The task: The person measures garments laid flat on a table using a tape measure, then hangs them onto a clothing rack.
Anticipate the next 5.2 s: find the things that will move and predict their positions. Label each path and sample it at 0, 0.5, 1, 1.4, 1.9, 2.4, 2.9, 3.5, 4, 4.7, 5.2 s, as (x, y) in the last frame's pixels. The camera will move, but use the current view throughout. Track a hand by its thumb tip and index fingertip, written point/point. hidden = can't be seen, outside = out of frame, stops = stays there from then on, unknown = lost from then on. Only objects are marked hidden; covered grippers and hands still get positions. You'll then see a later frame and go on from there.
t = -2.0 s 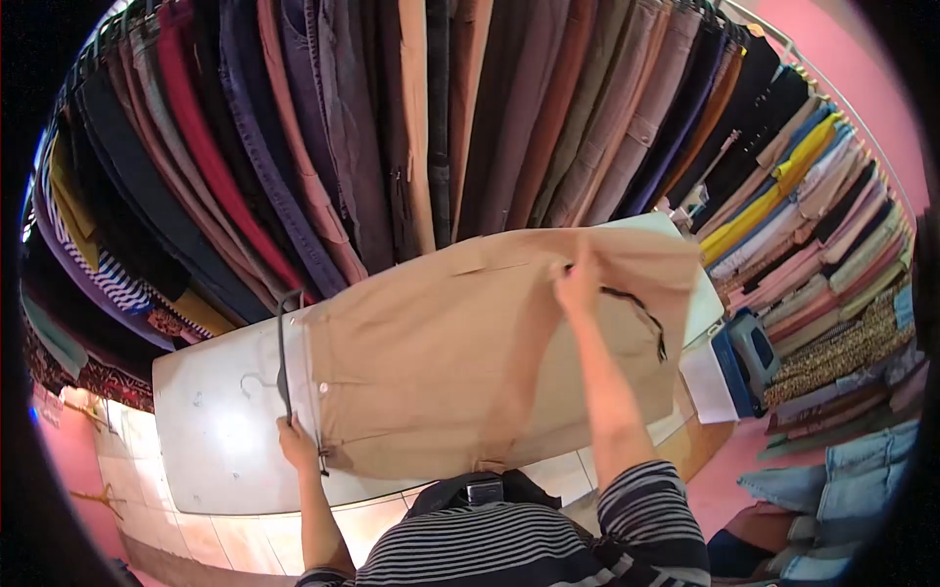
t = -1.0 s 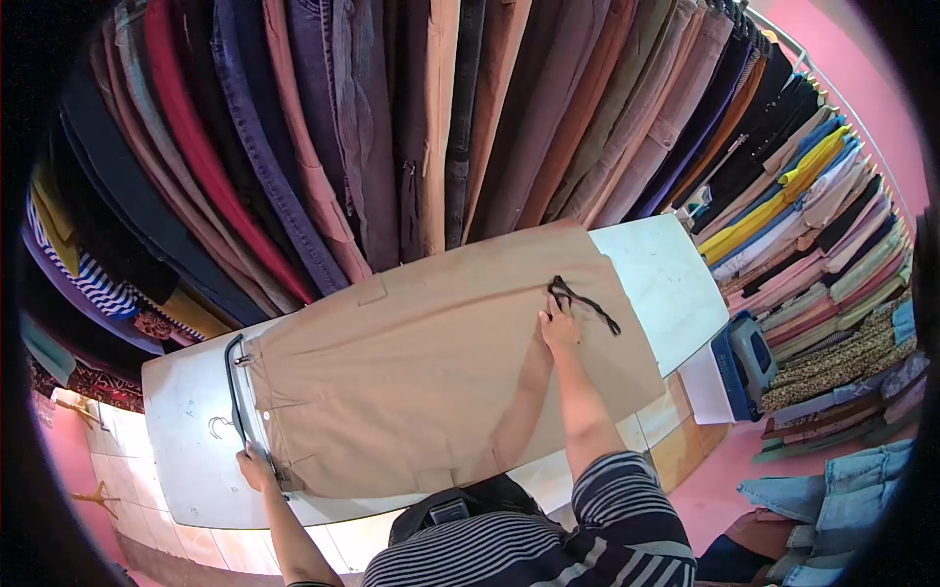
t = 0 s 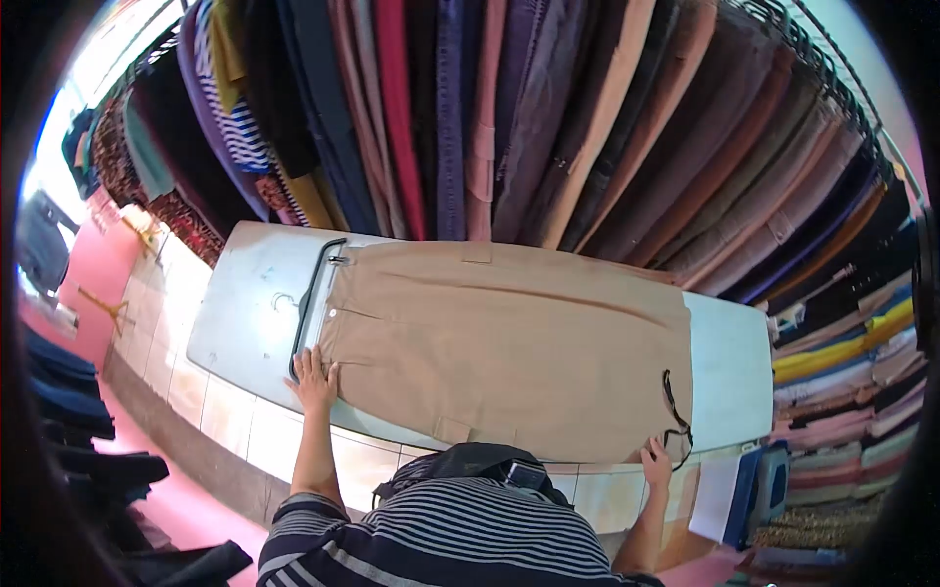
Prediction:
retractable tape measure with black lanyard: (655, 452) (710, 420) (445, 387) (432, 364) (444, 354) (493, 358) (506, 364) (702, 382) (702, 382) (698, 384) (679, 396)
left hand: (335, 366)/(312, 348) (338, 381)/(315, 362) (421, 386)/(420, 382) (331, 346)/(329, 348) (313, 327)/(309, 328) (310, 326)/(302, 323) (491, 384)/(485, 366) (488, 371)/(481, 364) (489, 371)/(480, 364) (496, 384)/(478, 361) (494, 385)/(477, 362)
right hand: (648, 447)/(654, 439) (724, 406)/(709, 392) (443, 392)/(442, 379) (430, 372)/(431, 366) (445, 360)/(450, 355) (497, 368)/(503, 366) (504, 365)/(509, 365) (685, 385)/(690, 385) (687, 384)/(691, 385) (677, 393)/(702, 361) (662, 400)/(676, 377)

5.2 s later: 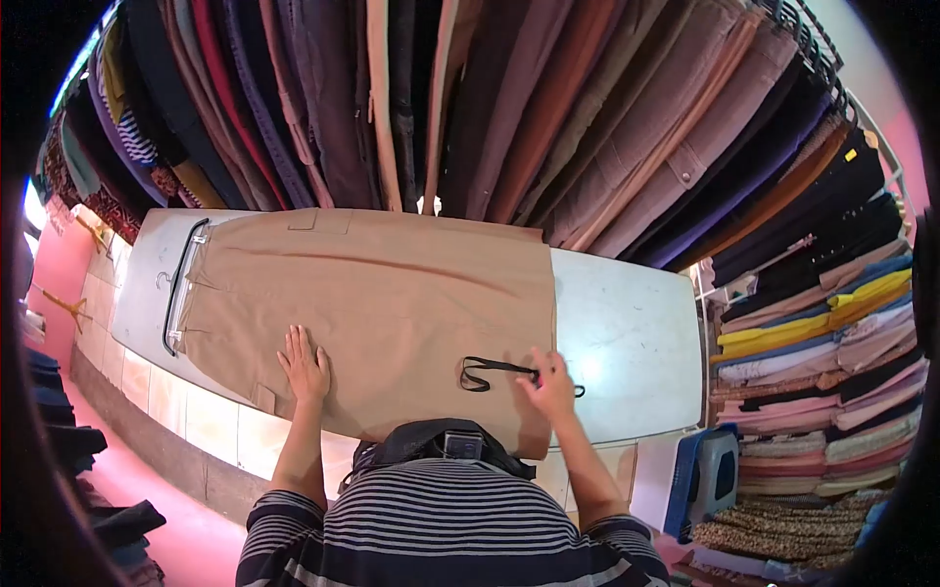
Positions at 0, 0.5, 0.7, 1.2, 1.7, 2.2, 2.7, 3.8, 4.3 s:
tan long skirt on a clip hanger: (374, 320) (374, 320) (374, 320) (374, 320) (371, 311) (359, 302) (349, 310) (389, 364) (465, 306)
retractable tape measure with black lanyard: (539, 377) (641, 371) (648, 382) (615, 395) (612, 406) stops
left hand: (318, 351)/(299, 327) (320, 352)/(300, 328) (319, 352)/(300, 328) (320, 352)/(301, 329) (284, 343)/(278, 329) (177, 307)/(160, 301) (165, 302)/(166, 310) (192, 299)/(174, 270) (255, 251)/(240, 216)
right hand: (521, 380)/(540, 353) (637, 358)/(637, 358) (645, 370)/(649, 372) (610, 379)/(625, 381) (464, 348)/(506, 331) (425, 395)/(452, 392) (421, 412)/(430, 417) (323, 473)/(353, 484) (793, 393)/(708, 397)

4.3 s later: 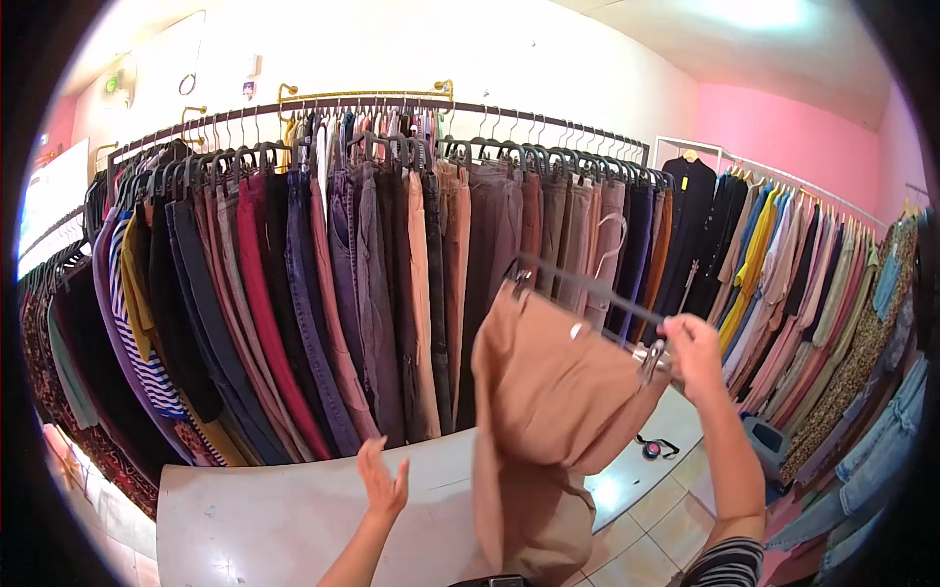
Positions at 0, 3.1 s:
tan long skirt on a clip hanger: (551, 433) (515, 271)
left hand: (406, 462)/(382, 442) (376, 536)/(376, 536)
right hand: (669, 320)/(661, 335) (496, 359)/(490, 351)

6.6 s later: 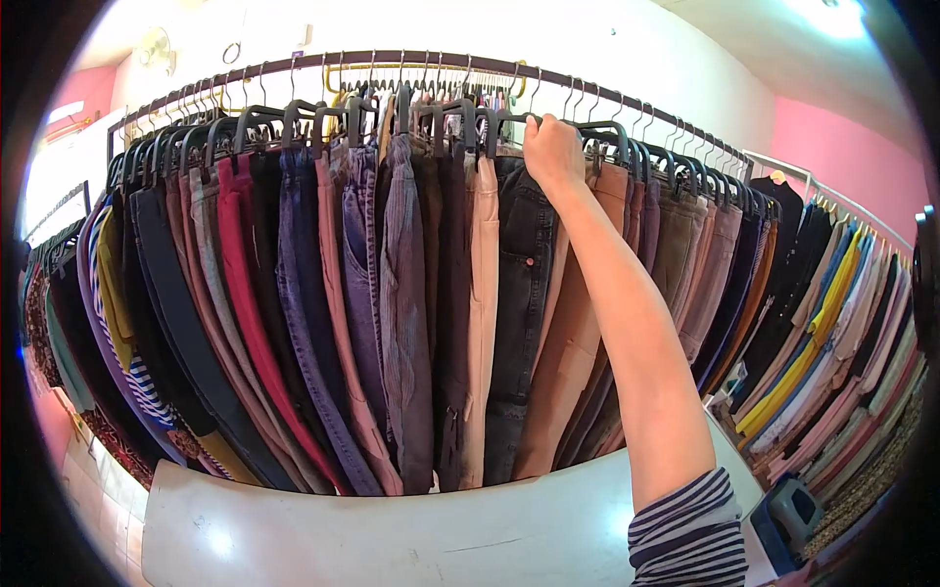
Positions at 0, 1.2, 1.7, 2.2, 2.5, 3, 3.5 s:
pinkish-beige skirt with white tag on a clip hanger: (557, 279) (557, 279) (568, 266) (577, 254) (605, 324) (663, 542) hidden

